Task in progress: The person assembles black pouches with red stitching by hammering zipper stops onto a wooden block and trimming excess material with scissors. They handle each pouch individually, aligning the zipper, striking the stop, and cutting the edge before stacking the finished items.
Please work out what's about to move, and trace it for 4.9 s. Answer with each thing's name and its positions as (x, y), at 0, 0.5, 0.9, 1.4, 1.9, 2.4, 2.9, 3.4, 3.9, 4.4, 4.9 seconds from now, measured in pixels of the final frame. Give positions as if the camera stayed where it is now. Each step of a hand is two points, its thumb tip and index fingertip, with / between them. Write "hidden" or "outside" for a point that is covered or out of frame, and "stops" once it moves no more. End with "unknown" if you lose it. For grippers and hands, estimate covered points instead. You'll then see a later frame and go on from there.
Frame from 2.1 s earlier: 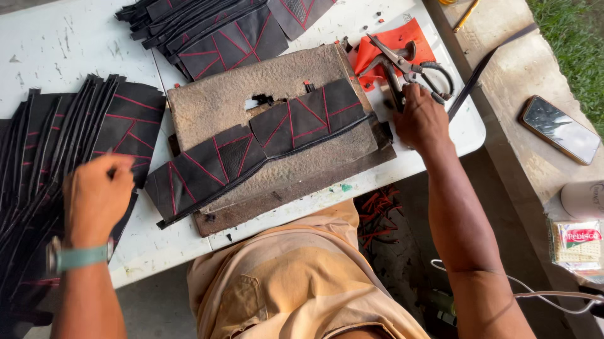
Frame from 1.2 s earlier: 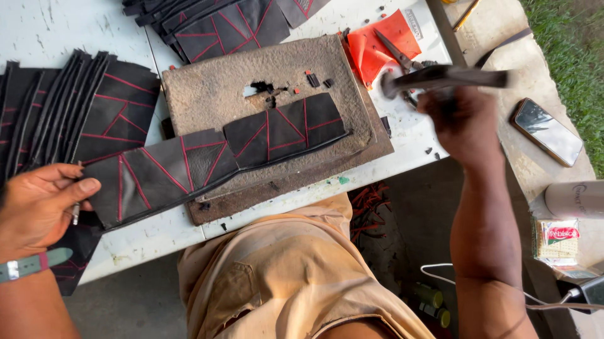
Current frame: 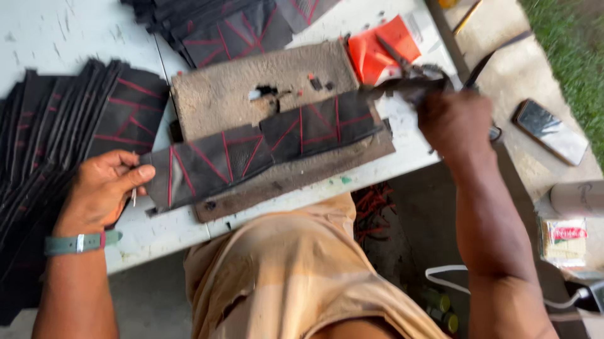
black red-stitched zipper pouch panel: (264, 146) (282, 138) (291, 139) (312, 131) (317, 123) (326, 120) (328, 128) (329, 122) (328, 123) (325, 129) (333, 123)
metal cobbler's hammer: (434, 102) (396, 128) (412, 108) (472, 63) (389, 126) (396, 82) (369, 118) (342, 139) (324, 131) (308, 127) (292, 159)
small metal punch: (134, 185) (160, 177) (173, 183) (199, 163) (207, 156) (214, 147) (216, 154) (217, 152) (219, 150) (219, 148) (222, 153)
left hand: (146, 169)/(139, 161) (173, 164)/(167, 156) (187, 163)/(180, 156) (210, 153)/(201, 144) (221, 146)/(211, 137) (229, 146)/(217, 136) (230, 145)/(218, 138) (232, 144)/(221, 137) stops
right hand: (410, 96)/(419, 109) (400, 116)/(405, 119) (396, 107)/(411, 117) (454, 74)/(457, 69) (393, 114)/(396, 113) (376, 99)/(389, 104) (354, 120)/(357, 115) (338, 131)/(341, 132) (321, 134)/(324, 135) (296, 138)/(280, 121) (278, 166)/(259, 149)

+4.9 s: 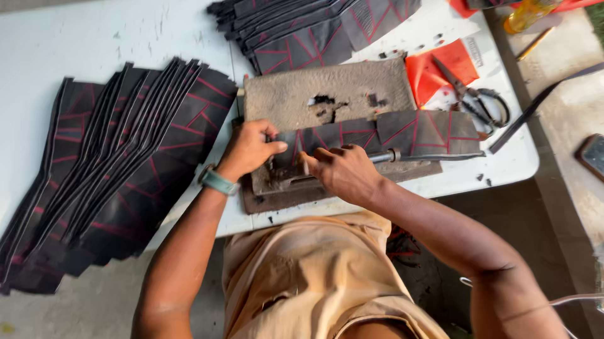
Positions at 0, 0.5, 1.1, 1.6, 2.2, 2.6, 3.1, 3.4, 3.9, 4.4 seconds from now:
black red-stitched zipper pouch panel: (379, 135) (298, 126) (289, 132) (288, 133) (289, 130) (289, 131) (289, 131) (289, 131) (298, 132) (336, 136)
metal cobbler's hammer: (335, 164) (516, 115) (543, 120) (555, 117) (574, 108) outside outside (551, 101) (526, 124) (554, 112)
small metal punch: (269, 151) (232, 109) (394, 123) (388, 124) (390, 124) (400, 127) (403, 132) (403, 135) (405, 136) (405, 85)
left hand: (282, 143)/(273, 137) (230, 105)/(231, 75) (402, 131)/(397, 129) (394, 136)/(389, 134) (395, 138)/(392, 134) (400, 143)/(397, 135) (403, 145)/(401, 140) (400, 147)/(397, 137) (409, 143)/(406, 137) (412, 96)/(407, 101)
right hand: (320, 169)/(306, 150) (484, 113)/(490, 102) (516, 116)/(526, 110) (528, 110)/(537, 111) (544, 107)/(559, 91) (592, 79)/outside (540, 105)/(548, 103) (509, 125)/(521, 122) (510, 128)/(523, 132) (526, 126)/(551, 111)

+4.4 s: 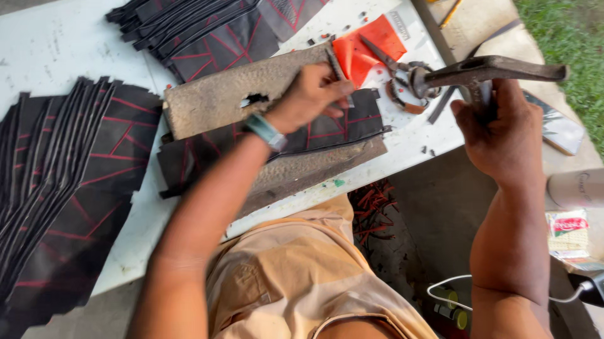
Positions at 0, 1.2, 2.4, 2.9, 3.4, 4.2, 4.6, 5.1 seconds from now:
black red-stitched zipper pouch panel: (278, 139) (272, 127) (288, 131) (289, 132) (289, 134) (291, 128) (312, 120) (309, 119)
metal cobbler's hammer: (481, 87) (481, 43) (389, 85) (471, 55) (350, 120) (395, 85) (481, 63) (406, 73)
small metal punch: (339, 75) (285, 135) (303, 139) (281, 131) (295, 144) (286, 142) (316, 128) (295, 107)
left hand: (347, 86)/(345, 91) (292, 146)/(287, 137) (305, 149)/(299, 145) (292, 142)/(286, 141) (299, 154)/(299, 133) (295, 148)/(292, 142) (320, 137)/(316, 132) (312, 113)/(300, 122)
right hand: (458, 104)/(478, 86) (416, 78)/(412, 76) (371, 110)/(374, 108) (437, 83)/(450, 69) (359, 118)/(367, 115) (380, 105)/(388, 86) (458, 83)/(472, 60) (398, 90)/(410, 67)

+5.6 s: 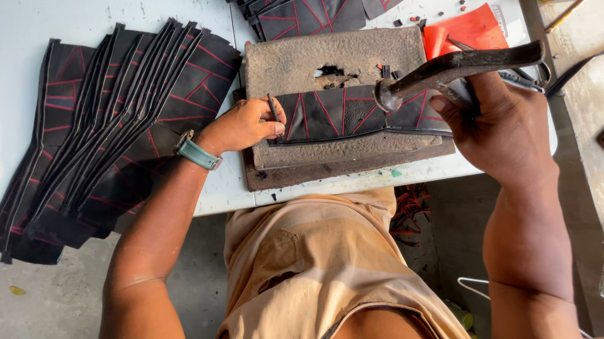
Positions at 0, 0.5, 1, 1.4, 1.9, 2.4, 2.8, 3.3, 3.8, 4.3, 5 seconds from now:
black red-stitched zipper pouch panel: (383, 111) (381, 109) (381, 109) (381, 109) (381, 109) (386, 112) (370, 116) (363, 119) (336, 89) (121, 142) (138, 119)
metal cobbler's hammer: (458, 85) (462, 69) (345, 95) (524, 27) (483, 73) (511, 119) (498, 110) (503, 123) stops
small metal punch: (275, 111) (269, 112) (279, 128) (277, 126) (260, 107) (317, 118) (303, 116) (227, 63) (249, 160) hidden hidden
fanned stack of black pouch panels: (118, 132) (118, 132) (118, 132) (118, 132) (118, 132) (118, 132) (118, 132) (118, 132) (118, 132) (100, 132) (96, 122)
left hand: (283, 127)/(280, 125) (278, 130)/(276, 127) (286, 146)/(280, 142) (281, 141)/(276, 132) (272, 109)/(268, 113) (323, 126)/(309, 92) (310, 124)/(295, 124) (263, 73)/(253, 83) (291, 169)/(287, 119) (110, 167)/(82, 144) (213, 116)/(195, 89)
right hand: (432, 95)/(453, 59) (424, 85)/(449, 58) (353, 109)/(347, 98) (419, 79)/(441, 44) (469, 90)/(481, 68) (494, 116)/(509, 98) (484, 117)/(497, 98) (427, 110)/(480, 40) (420, 41)/(436, 5) (279, 119)/(265, 99) (449, 130)/(448, 114)

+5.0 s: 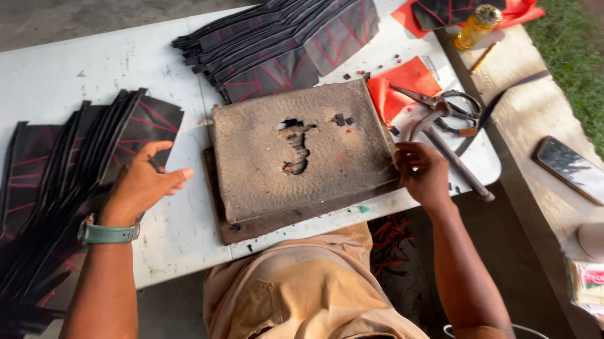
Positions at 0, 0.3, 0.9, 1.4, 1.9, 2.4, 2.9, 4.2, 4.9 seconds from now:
black red-stitched zipper pouch panel: (106, 188) (119, 181) stops
small metal punch: hidden hidden (347, 176) (355, 142) (358, 145) (368, 131) (368, 113) hidden hidden
black red-stitched zipper pouch panel: (310, 58) (310, 58) (310, 58) (310, 58) (312, 54) (304, 1) (272, 139) (308, 74) (310, 77)
fanned stack of black pouch panels: (75, 193) (81, 179) stops
left hand: (187, 173)/(170, 151) (277, 162)/(279, 156) (350, 188)/(344, 183) (324, 129)/(317, 127) (314, 54)/(308, 41) outside (251, 162)/(240, 165) (290, 111)/(292, 92) (290, 114)/(288, 89)
right hand: (401, 159)/(396, 145) (391, 159)/(390, 150) (348, 175)/(346, 163) (369, 149)/(374, 150) (361, 154)/(369, 155) (372, 138)/(374, 133) (380, 128)/(379, 123) (321, 85)/(324, 51) (318, 106)/(329, 52)

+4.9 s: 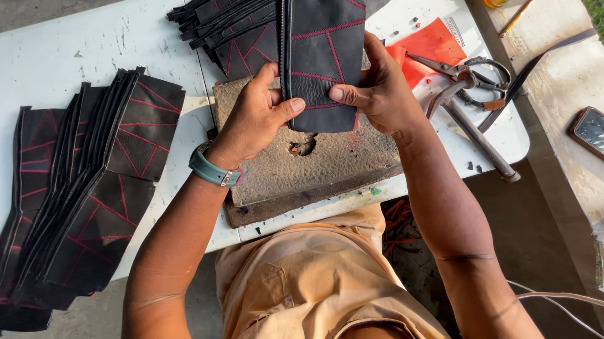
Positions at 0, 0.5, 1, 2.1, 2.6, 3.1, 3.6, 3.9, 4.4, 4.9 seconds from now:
black red-stitched zipper pouch panel: (324, 58) (327, 63) (328, 55) (311, 90) (325, 55) (346, 46) (343, 83) (329, 121) (316, 109) (315, 127)
scissors with wrapped handles: (455, 73) (455, 73) (455, 73) (455, 73) (455, 73) (455, 73) (455, 73) (450, 73) (460, 63) (463, 42)
left hand: (302, 101)/(299, 73) (305, 103)/(299, 73) (305, 105)/(300, 75) (293, 55)/(296, 54) (312, 115)/(310, 85) (314, 98)/(311, 71) (312, 38)/(312, 31) (301, 84)/(297, 81) (323, 119)/(327, 106) (327, 128)/(332, 116)
right hand: (333, 92)/(344, 28) (327, 101)/(337, 45) (318, 108)/(339, 45) (316, 138)/(334, 82) (325, 104)/(339, 51) (324, 118)/(352, 52) (316, 142)/(339, 89) (462, 87)/(464, 73) (479, 74)/(490, 62) (480, 57)/(492, 46)

